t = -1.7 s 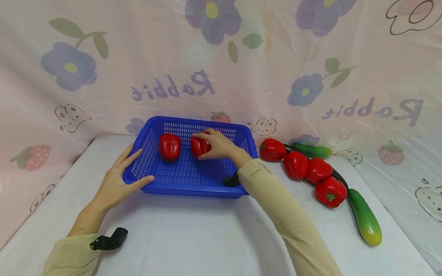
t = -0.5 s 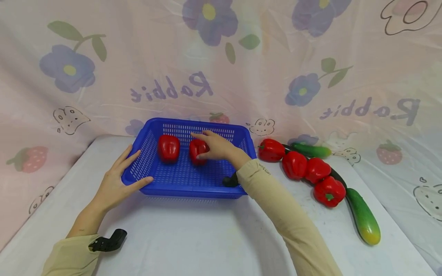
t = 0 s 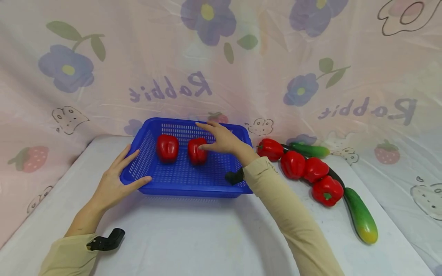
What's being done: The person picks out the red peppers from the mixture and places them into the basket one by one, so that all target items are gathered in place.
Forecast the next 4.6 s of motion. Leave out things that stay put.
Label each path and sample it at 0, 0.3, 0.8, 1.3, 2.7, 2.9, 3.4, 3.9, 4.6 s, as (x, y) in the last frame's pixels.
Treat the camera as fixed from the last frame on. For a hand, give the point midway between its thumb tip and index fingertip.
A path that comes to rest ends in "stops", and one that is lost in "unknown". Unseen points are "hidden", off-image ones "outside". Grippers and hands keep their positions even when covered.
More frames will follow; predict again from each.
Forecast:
right hand: (199, 136) (202, 135) (209, 134) (217, 132) (246, 137) (248, 137) (255, 140) (262, 143) (267, 147)

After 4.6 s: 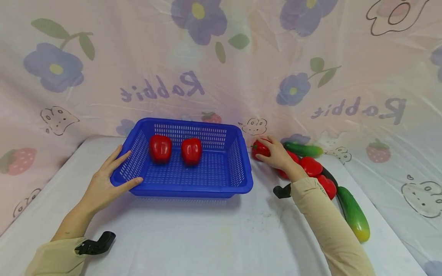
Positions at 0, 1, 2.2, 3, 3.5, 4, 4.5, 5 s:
right hand: (260, 147) (261, 148) (261, 155) (261, 157) (260, 157) (260, 157) (261, 154) (262, 150)

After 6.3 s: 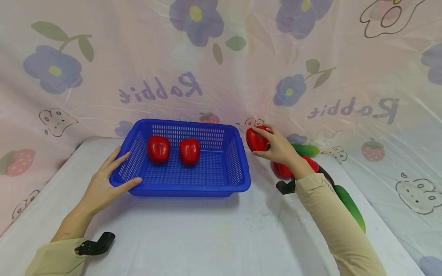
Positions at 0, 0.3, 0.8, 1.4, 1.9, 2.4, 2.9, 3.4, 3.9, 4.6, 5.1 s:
red bell pepper: (258, 140) (255, 136) (251, 131) (246, 127) (237, 126) (231, 125) (221, 126) (216, 133) (213, 140) (213, 148) (213, 150)
right hand: (255, 141) (253, 138) (249, 132) (243, 128) (235, 126) (229, 126) (219, 126) (213, 133) (209, 140) (210, 148) (210, 150)

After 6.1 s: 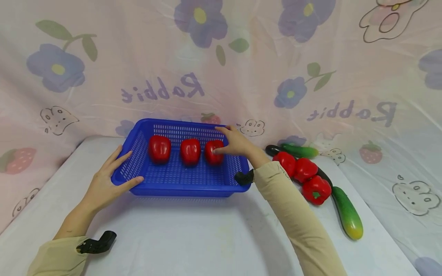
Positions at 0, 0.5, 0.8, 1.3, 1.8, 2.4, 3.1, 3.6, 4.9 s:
right hand: (216, 139) (222, 138) (229, 138) (239, 139) (248, 141) (258, 146) (268, 154) (272, 157) (282, 163)

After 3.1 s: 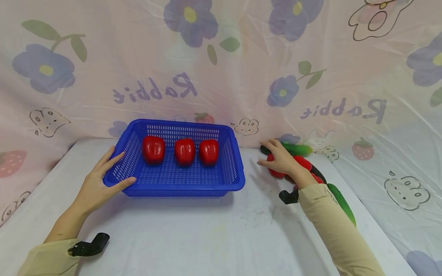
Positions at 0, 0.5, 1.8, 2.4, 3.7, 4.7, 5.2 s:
red bell pepper: (278, 166) (278, 166) (278, 163) (278, 163) (276, 163) (273, 154) (269, 149)
right hand: (262, 153) (266, 156) (276, 161) (276, 163) (272, 165) (270, 156) (265, 151)

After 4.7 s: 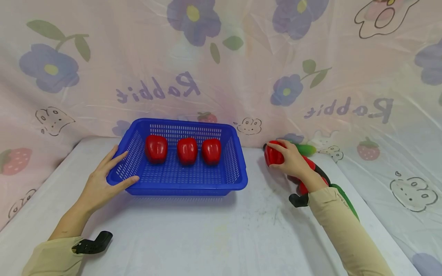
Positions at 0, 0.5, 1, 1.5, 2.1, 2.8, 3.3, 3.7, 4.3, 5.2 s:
red bell pepper: (276, 154) (271, 149) (266, 146) (261, 143) (254, 137) (243, 131) (232, 127) (224, 127) (211, 128) (190, 133)
right hand: (273, 156) (268, 151) (262, 148) (257, 146) (250, 139) (238, 134) (227, 130) (219, 129) (206, 131) (184, 135)

